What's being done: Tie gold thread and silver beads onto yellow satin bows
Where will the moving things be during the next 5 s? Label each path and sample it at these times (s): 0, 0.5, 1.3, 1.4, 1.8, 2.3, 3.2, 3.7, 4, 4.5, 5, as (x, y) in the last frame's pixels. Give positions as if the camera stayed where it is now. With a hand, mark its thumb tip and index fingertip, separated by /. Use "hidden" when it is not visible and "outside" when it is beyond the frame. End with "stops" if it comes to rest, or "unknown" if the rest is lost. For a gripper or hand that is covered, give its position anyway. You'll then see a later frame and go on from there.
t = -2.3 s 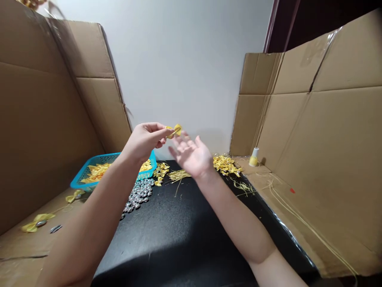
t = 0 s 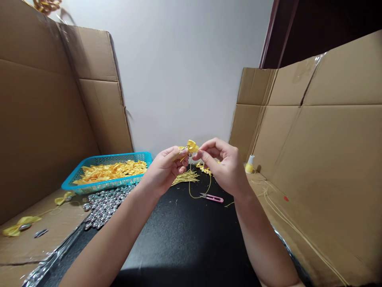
yellow satin bow with gold loop and silver bead: (192, 147) (193, 150) (193, 152) (194, 152) (194, 154) (194, 157) (195, 158) (196, 158) (196, 159) (194, 154) (193, 153)
gold thread with needle: (197, 198) (198, 199) (199, 205) (200, 204) (201, 204) (203, 204) (203, 205) (200, 205) (204, 205) (199, 204) (199, 207)
left hand: (189, 150)/(184, 156) (191, 153)/(187, 158) (192, 157)/(188, 159) (193, 157)/(187, 159) (193, 159)/(189, 160) (195, 162)/(189, 164) (194, 161)/(188, 165) (194, 161)/(189, 165) (196, 163)/(190, 165) (194, 158)/(189, 160) (196, 156)/(189, 160)
right hand: (198, 153)/(200, 156) (199, 155)/(199, 157) (200, 157)/(199, 159) (199, 157)/(198, 158) (201, 159)/(198, 162) (204, 160)/(200, 166) (206, 160)/(202, 165) (207, 161)/(203, 167) (206, 160)/(204, 168) (200, 157)/(201, 159) (199, 153)/(199, 157)

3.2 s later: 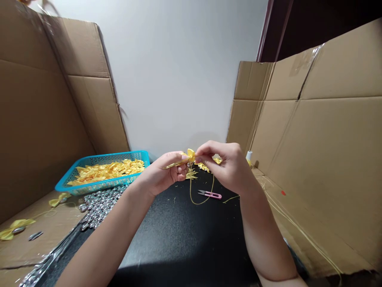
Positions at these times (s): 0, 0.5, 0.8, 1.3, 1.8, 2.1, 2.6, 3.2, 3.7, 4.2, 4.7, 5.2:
yellow satin bow with gold loop and silver bead: (190, 155) (191, 156) (191, 157) (189, 152) (188, 150) (182, 152) (187, 152) (184, 155) (180, 153) (181, 152) (180, 152) (180, 147)
gold thread with needle: (199, 203) (196, 203) (200, 203) (195, 202) (195, 205) (187, 186) (189, 189) (188, 187) (184, 189) (186, 185) (186, 184) (183, 162)
left hand: (189, 159)/(184, 162) (189, 159)/(184, 162) (192, 160)/(185, 163) (189, 155)/(185, 157) (191, 154)/(185, 157) (191, 151)/(183, 159) (192, 156)/(185, 158) (193, 155)/(185, 160) (186, 150)/(179, 157) (186, 151)/(180, 156) (185, 152)/(180, 158) (181, 147)/(176, 154)
right hand: (202, 157)/(198, 163) (203, 158)/(199, 164) (202, 157)/(199, 166) (195, 155)/(196, 156) (194, 151)/(194, 154) (190, 152)/(186, 152) (189, 150)/(188, 150) (190, 152)/(191, 156) (187, 151)/(186, 153) (185, 151)/(184, 151) (184, 152)/(183, 154) (192, 150)/(190, 153)

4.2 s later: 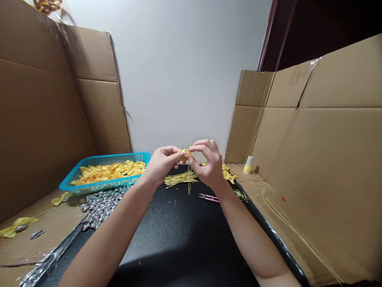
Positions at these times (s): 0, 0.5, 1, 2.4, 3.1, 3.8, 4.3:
yellow satin bow with gold loop and silver bead: (185, 155) (184, 155) (184, 150) (180, 147) (174, 144) (188, 155) (193, 162)
gold thread with needle: (189, 187) (189, 186) (187, 165) (206, 156) (205, 172) (224, 176) (232, 185)
left hand: (190, 154)/(184, 159) (189, 155)/(184, 160) (185, 150)/(179, 157) (180, 149)/(177, 153) (173, 146)/(170, 148) (188, 156)/(180, 152) (193, 163)/(187, 160)
right hand: (189, 154)/(188, 154) (188, 155)/(187, 157) (196, 153)/(194, 156) (238, 168)/(243, 160) (250, 207)/(256, 214) (273, 136)/(265, 141) (290, 133)/(278, 142)

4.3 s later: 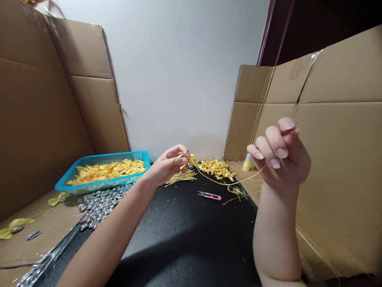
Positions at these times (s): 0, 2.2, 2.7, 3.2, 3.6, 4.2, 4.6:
yellow satin bow with gold loop and silver bead: (190, 160) (189, 156) (191, 153) (185, 150) (189, 152) stops
gold thread with needle: (230, 183) hidden hidden (250, 156) (212, 186) (196, 202) (199, 202)
left hand: (190, 161)/(184, 158) (190, 156)/(195, 148) (191, 156)/(196, 144) (185, 151)/(188, 139) (188, 152)/(192, 144) (186, 151)/(195, 146) (186, 150)/(195, 147)

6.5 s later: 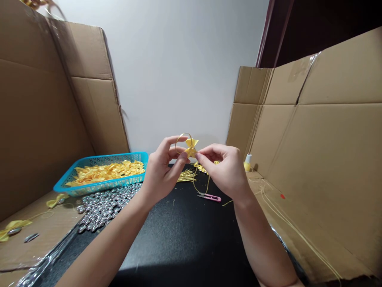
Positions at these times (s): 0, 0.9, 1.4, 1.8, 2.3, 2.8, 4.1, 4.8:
yellow satin bow with gold loop and silver bead: (190, 147) (190, 146) (189, 147) (188, 147) (188, 147) (188, 147) (185, 147) (180, 149)
gold thread with needle: (201, 194) (201, 191) (201, 191) (201, 190) (201, 190) (201, 189) (196, 191) (191, 193)
left hand: (186, 155)/(186, 141) (187, 154)/(188, 141) (190, 154)/(189, 142) (188, 154)/(187, 142) (188, 154)/(188, 142) (188, 154)/(188, 142) (182, 151)/(183, 152) (176, 146)/(173, 155)
right hand: (196, 155)/(195, 160) (192, 150)/(192, 155) (190, 150)/(191, 154) (191, 150)/(192, 155) (191, 152)/(192, 155) (190, 151)/(191, 154) (188, 149)/(189, 151) (185, 151)/(184, 156)

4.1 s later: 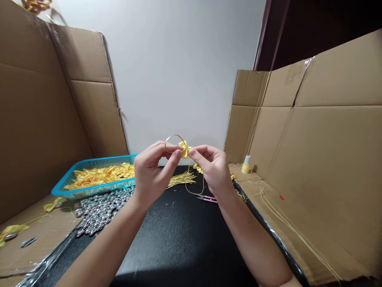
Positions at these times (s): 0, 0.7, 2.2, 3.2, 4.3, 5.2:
yellow satin bow with gold loop and silver bead: (184, 149) (179, 152) (182, 150) (174, 151) (175, 157) (173, 163)
gold thread with needle: (195, 193) (190, 195) (188, 191) (182, 196) (180, 205) (183, 206)
left hand: (181, 153)/(182, 154) (176, 148)/(172, 157) (176, 154)/(176, 160) (169, 153)/(168, 160) (173, 156)/(173, 159) (171, 158)/(168, 163)
right hand: (187, 151)/(188, 153) (184, 153)/(183, 158) (185, 156)/(183, 163) (185, 160)/(176, 159) (183, 162)/(182, 171) (181, 168)/(183, 176)

